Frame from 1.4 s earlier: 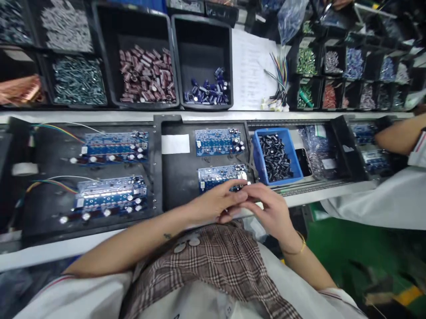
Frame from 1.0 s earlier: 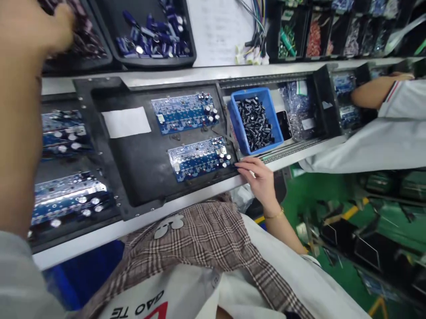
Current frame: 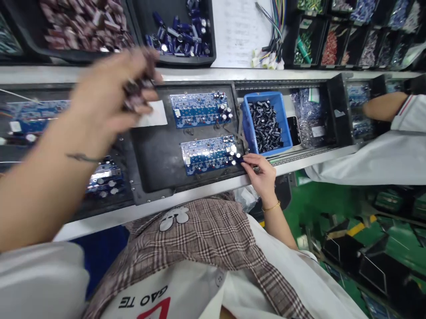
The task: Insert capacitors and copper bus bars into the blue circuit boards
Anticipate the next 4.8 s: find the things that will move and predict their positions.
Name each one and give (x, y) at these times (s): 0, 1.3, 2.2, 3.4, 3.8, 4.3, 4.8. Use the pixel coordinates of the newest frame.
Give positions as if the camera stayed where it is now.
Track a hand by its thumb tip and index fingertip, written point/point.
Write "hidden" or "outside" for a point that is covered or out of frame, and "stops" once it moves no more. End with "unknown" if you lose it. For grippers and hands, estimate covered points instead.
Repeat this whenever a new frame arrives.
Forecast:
handful of brown capacitors: hidden (175, 155) (175, 154) (168, 157) (165, 157) (170, 162) (173, 156)
right hand: (245, 164)/(242, 162) (209, 116)/(200, 115) (201, 124)/(188, 116) (189, 122)/(181, 120) (167, 131)/(164, 134) (170, 120)/(173, 122) (166, 123)/(165, 122)

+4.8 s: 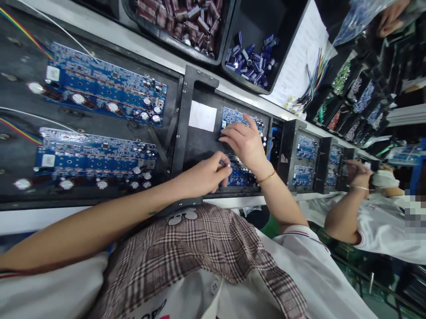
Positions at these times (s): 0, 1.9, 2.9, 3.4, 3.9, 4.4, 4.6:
handful of brown capacitors: (224, 167) (185, 160) (227, 166) (225, 169) (219, 166) (214, 164) (214, 167)
left hand: (232, 170)/(229, 169) (193, 159)/(192, 154) (235, 149)/(237, 160) (237, 155)/(242, 160) (231, 149)/(232, 154) (223, 145)/(228, 147) (225, 151)/(231, 149)
right hand: (224, 135)/(219, 133) (257, 154)/(259, 150) (254, 147)/(243, 138) (244, 134)/(239, 135) (240, 138)/(236, 137) (234, 137)/(226, 136) (233, 135)/(223, 135)

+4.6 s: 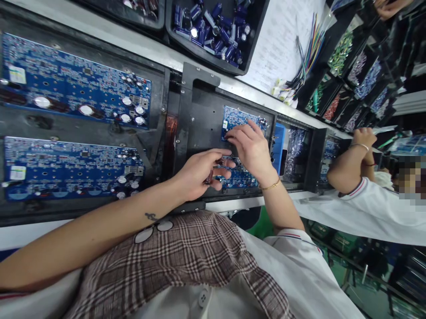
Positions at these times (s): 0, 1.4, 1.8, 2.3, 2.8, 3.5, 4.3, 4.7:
handful of brown capacitors: (213, 173) hidden (227, 217) (226, 223) (220, 225) hidden hidden hidden
right hand: (233, 137)/(223, 137) (250, 188)/(244, 183) (245, 190)/(241, 182) (239, 203)/(234, 195) (239, 191)/(230, 185) (225, 191)/(221, 186) (221, 189)/(223, 191) (212, 194)/(220, 193)

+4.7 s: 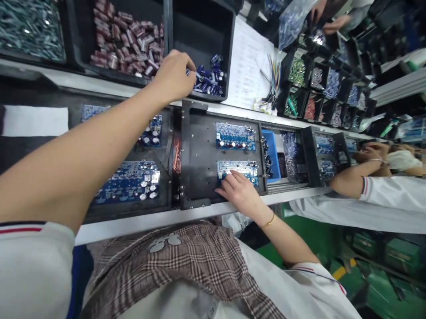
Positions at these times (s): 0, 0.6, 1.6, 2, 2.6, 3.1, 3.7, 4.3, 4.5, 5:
handful of blue capacitors: hidden (214, 73) (237, 132) (249, 161) (246, 159) (247, 160) stops
left hand: (188, 75)/(197, 74) (216, 84)/(213, 70) unknown
right hand: (216, 193)/(223, 192) (213, 78)/(216, 90) (263, 151)/(260, 148) (256, 138)/(251, 138) (255, 138)/(251, 138) (257, 147)/(252, 142) (255, 146)/(249, 145) (258, 151)/(253, 142) (262, 145)/(257, 141) (261, 142)/(254, 139)

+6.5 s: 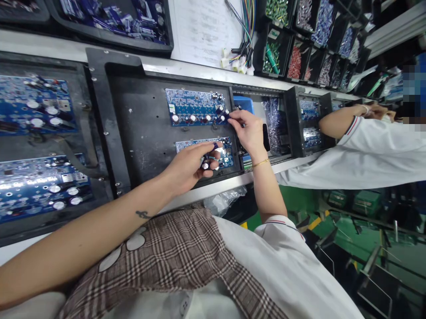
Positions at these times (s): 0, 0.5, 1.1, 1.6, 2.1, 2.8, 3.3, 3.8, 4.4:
handful of blue capacitors: (210, 159) (212, 172) (216, 197) (216, 188) (220, 192) (221, 187) hidden hidden hidden
blue capacitor: hidden hidden hidden hidden hidden hidden (225, 189) (228, 188) (233, 160)
left hand: (217, 147)/(223, 146) (223, 158)/(228, 152) (228, 181)/(227, 183) (217, 173)/(225, 182) (227, 185)/(233, 183) (224, 179)/(231, 178) (231, 180)/(236, 183) (228, 187)/(234, 184) (219, 174)/(226, 189)
right hand: (230, 120)/(228, 119) (229, 153)/(220, 147) (228, 156)/(222, 153) (225, 160)/(220, 153) (232, 165)/(227, 162) (230, 167)/(225, 161) (241, 166)/(236, 161) (238, 159)/(231, 154) (239, 167)/(229, 164)

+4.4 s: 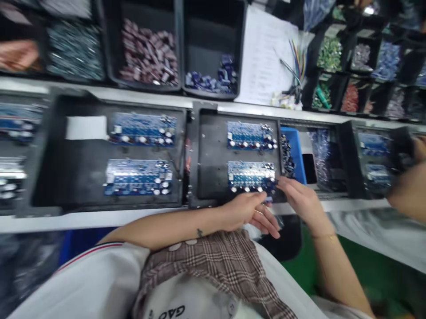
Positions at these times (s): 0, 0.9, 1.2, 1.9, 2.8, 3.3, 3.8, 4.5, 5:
bunch of copper bus bars: hidden hidden hidden hidden (218, 135) (214, 130) (220, 126) (221, 135) (219, 137)
copper bus bar: hidden hidden hidden hidden hidden hidden (236, 128) (240, 141) (239, 140)
right hand: (282, 190)/(272, 186) (289, 191)/(286, 186) (285, 189)/(284, 185) (283, 190)/(278, 184) (240, 127)/(234, 131) (241, 127)/(235, 132) (240, 127)/(234, 127) (243, 137)/(236, 141) (245, 135)/(237, 142)

